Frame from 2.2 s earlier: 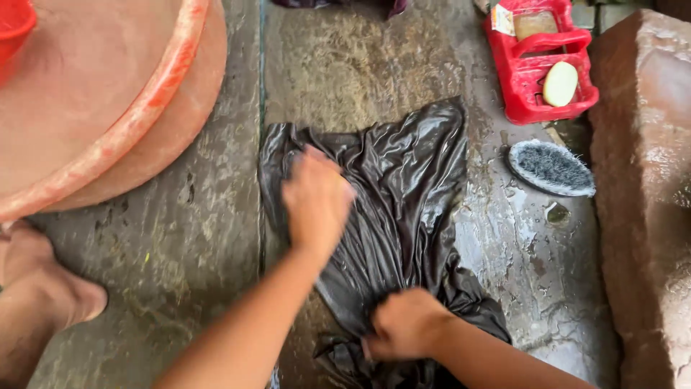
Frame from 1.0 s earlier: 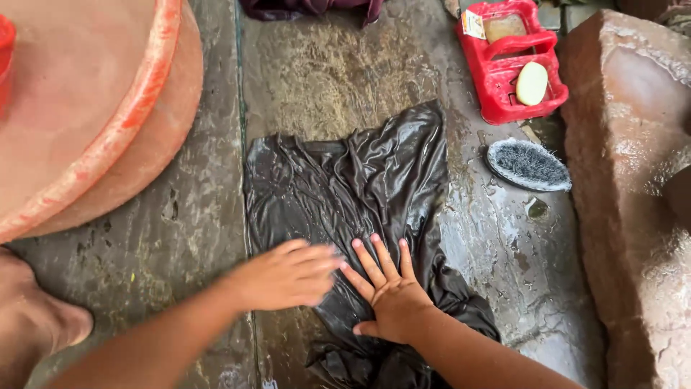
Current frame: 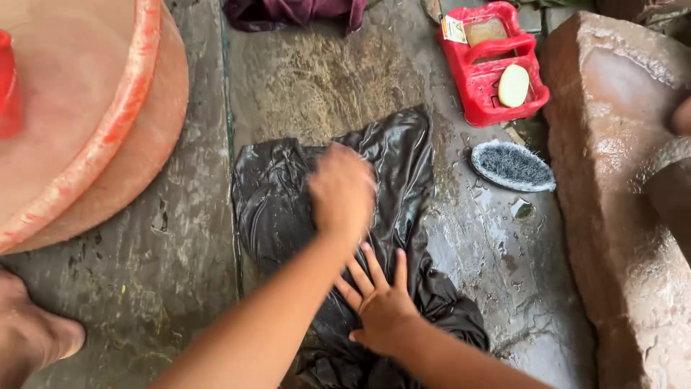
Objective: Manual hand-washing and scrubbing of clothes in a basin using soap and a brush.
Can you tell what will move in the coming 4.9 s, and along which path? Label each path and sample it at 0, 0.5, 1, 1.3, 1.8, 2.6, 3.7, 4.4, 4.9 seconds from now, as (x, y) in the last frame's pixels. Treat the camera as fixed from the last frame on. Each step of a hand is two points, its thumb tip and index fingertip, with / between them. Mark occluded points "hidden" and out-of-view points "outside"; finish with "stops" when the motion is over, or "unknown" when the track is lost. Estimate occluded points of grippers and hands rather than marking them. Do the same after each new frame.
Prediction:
wet black T-shirt: (345, 249) (349, 246) (358, 242) (356, 253) (371, 243) (364, 233) (362, 243) (350, 232) (370, 251)
brown rectangular soap bar: hidden (427, 227) (364, 161) (426, 232) (398, 207) (352, 166) hidden (285, 166) (295, 183)
left hand: (384, 197)/(382, 184) (416, 219)/(429, 202) (375, 198)/(383, 181) (416, 174)/(419, 157) (414, 149)/(416, 131) (362, 184)/(364, 170) (381, 230)/(390, 205) (293, 174)/(288, 148) (299, 202)/(284, 151)
right hand: (349, 344)/(335, 279) (348, 363)/(332, 289) (379, 301)/(363, 247) (380, 304)/(357, 261) (385, 322)/(350, 270) (382, 329)/(350, 266) (379, 335)/(349, 268) (349, 306)/(339, 265) (321, 170)/(349, 121)

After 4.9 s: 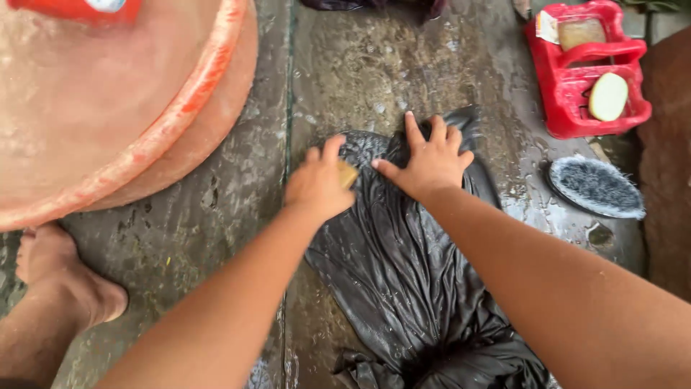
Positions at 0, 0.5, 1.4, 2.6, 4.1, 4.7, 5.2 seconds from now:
wet black T-shirt: (416, 259) (401, 263) hidden (372, 243) (372, 243) (389, 207) (390, 186)
brown rectangular soap bar: (341, 174) (254, 147) hidden (369, 236) (369, 236) (382, 235) hidden
left hand: (348, 196)/(338, 139) (289, 166)/(314, 117) unknown
right hand: (376, 165)/(413, 114) (400, 100)/(403, 113) unknown

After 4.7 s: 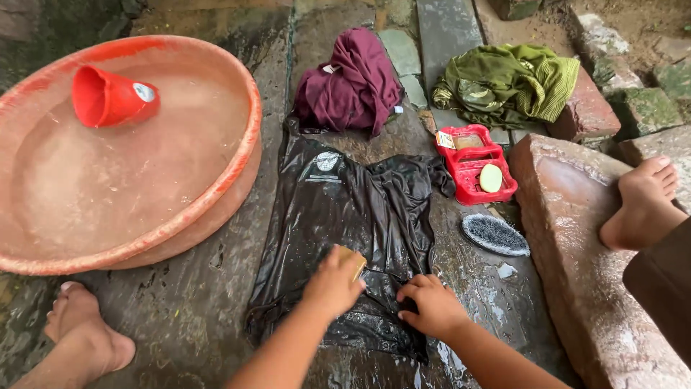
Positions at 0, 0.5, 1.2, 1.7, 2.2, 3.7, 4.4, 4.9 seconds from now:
wet black T-shirt: (351, 238) (352, 232) (361, 226) (360, 225) (361, 233) (377, 228) (377, 239) (378, 241)
brown rectangular soap bar: (349, 263) hidden hidden (407, 211) hidden (325, 275) (340, 287) (321, 266)
left hand: (360, 278)/(356, 250) (365, 254)/(350, 229) (414, 243)/(418, 235) (419, 228)/(420, 212) (430, 238)/(427, 213) (335, 278)/(331, 259) (346, 302)/(346, 277) (339, 273)/(334, 259)
right hand: (403, 317)/(400, 297) (416, 332)/(413, 323) (440, 339)/(435, 340) (452, 331)/(449, 331) (457, 344)/(454, 344) (391, 327)/(370, 289) (400, 330)/(376, 314) (436, 304)/(431, 302)

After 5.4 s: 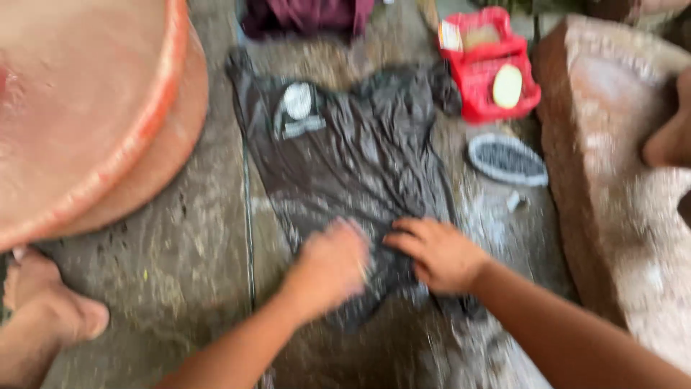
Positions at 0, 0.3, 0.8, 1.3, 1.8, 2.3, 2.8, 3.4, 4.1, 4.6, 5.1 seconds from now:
wet black T-shirt: (356, 189) (361, 185) (361, 200) (360, 192) (374, 219) (366, 214) (370, 216) (364, 216) (381, 217) (374, 218) (380, 221)
brown rectangular soap bar: (307, 206) (316, 197) (295, 218) (301, 208) (355, 274) hidden hidden hidden (339, 161) (344, 153) (388, 164)
left hand: (352, 285)/(351, 247) (330, 198)/(315, 182) (308, 221)/(288, 200) (315, 213)/(299, 192) (305, 211)/(293, 196) (359, 282)/(368, 244) (337, 245)/(337, 228) (324, 222)/(322, 205) (382, 202)/(385, 176) (353, 166)/(341, 139) (412, 180)/(397, 156)
right hand: (422, 262)/(393, 238) (415, 277)/(370, 263) (367, 314)/(386, 314) (377, 272)/(362, 256) (380, 310)/(395, 301) (375, 304)/(388, 295) (377, 307)/(391, 301) (376, 311)/(387, 307) stops

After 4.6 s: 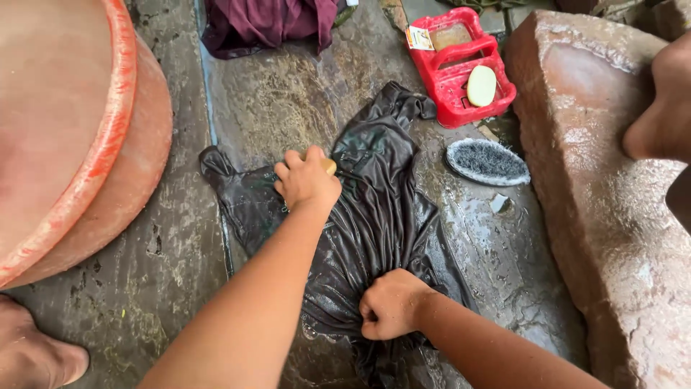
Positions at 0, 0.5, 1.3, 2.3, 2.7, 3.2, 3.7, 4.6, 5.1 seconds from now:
wet black T-shirt: (358, 232) (365, 234) (363, 227) (354, 267) (365, 273) (364, 280) (373, 292) (380, 299) (369, 313)
brown rectangular soap bar: (323, 169) (367, 178) (331, 228) (310, 267) stops
left hand: (334, 180)/(320, 154) (394, 192)/(377, 168) (348, 239)/(344, 208) (268, 262)/(246, 257) (278, 245)/(280, 233) (290, 271)/(299, 250) (299, 268)/(309, 249) (326, 273)/(327, 263) (286, 232)/(284, 219)
right hand: (372, 330)/(380, 327) (368, 332)/(376, 327) (359, 254)/(370, 258) (432, 237)/(413, 227) (375, 216)/(368, 180) (390, 207)/(387, 189) (396, 243)/(400, 228) (388, 232)/(400, 222) (343, 237)/(351, 211)

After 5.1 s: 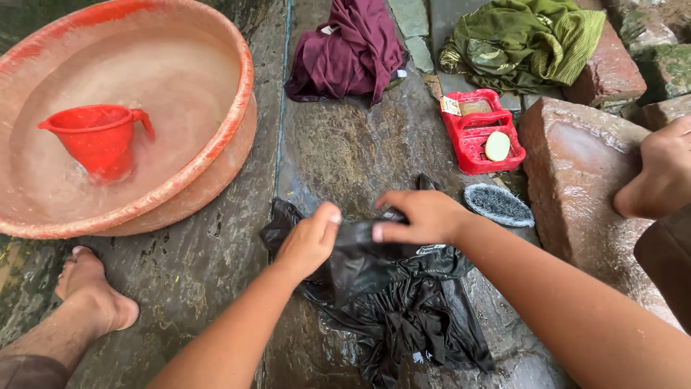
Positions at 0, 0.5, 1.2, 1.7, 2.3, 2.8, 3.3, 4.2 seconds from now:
wet black T-shirt: (389, 286) (375, 233) (365, 227) (359, 224) (370, 245) stops
brown rectangular soap bar: (349, 247) (349, 247) (318, 248) (331, 237) hidden hidden hidden hidden
left hand: (337, 217)/(335, 212) (314, 148)/(299, 132) (333, 260)/(319, 235) (350, 254)/(327, 216) (341, 222)/(332, 203) (357, 201)/(355, 194) (377, 193)/(380, 190) (344, 183)/(336, 168)
right hand: (381, 218)/(386, 207) (412, 147)/(414, 132) (364, 311)/(364, 256) (368, 303)/(361, 302) (354, 296)/(359, 295) (347, 281)/(359, 236) (353, 298)/(359, 255) (354, 308)/(357, 262)

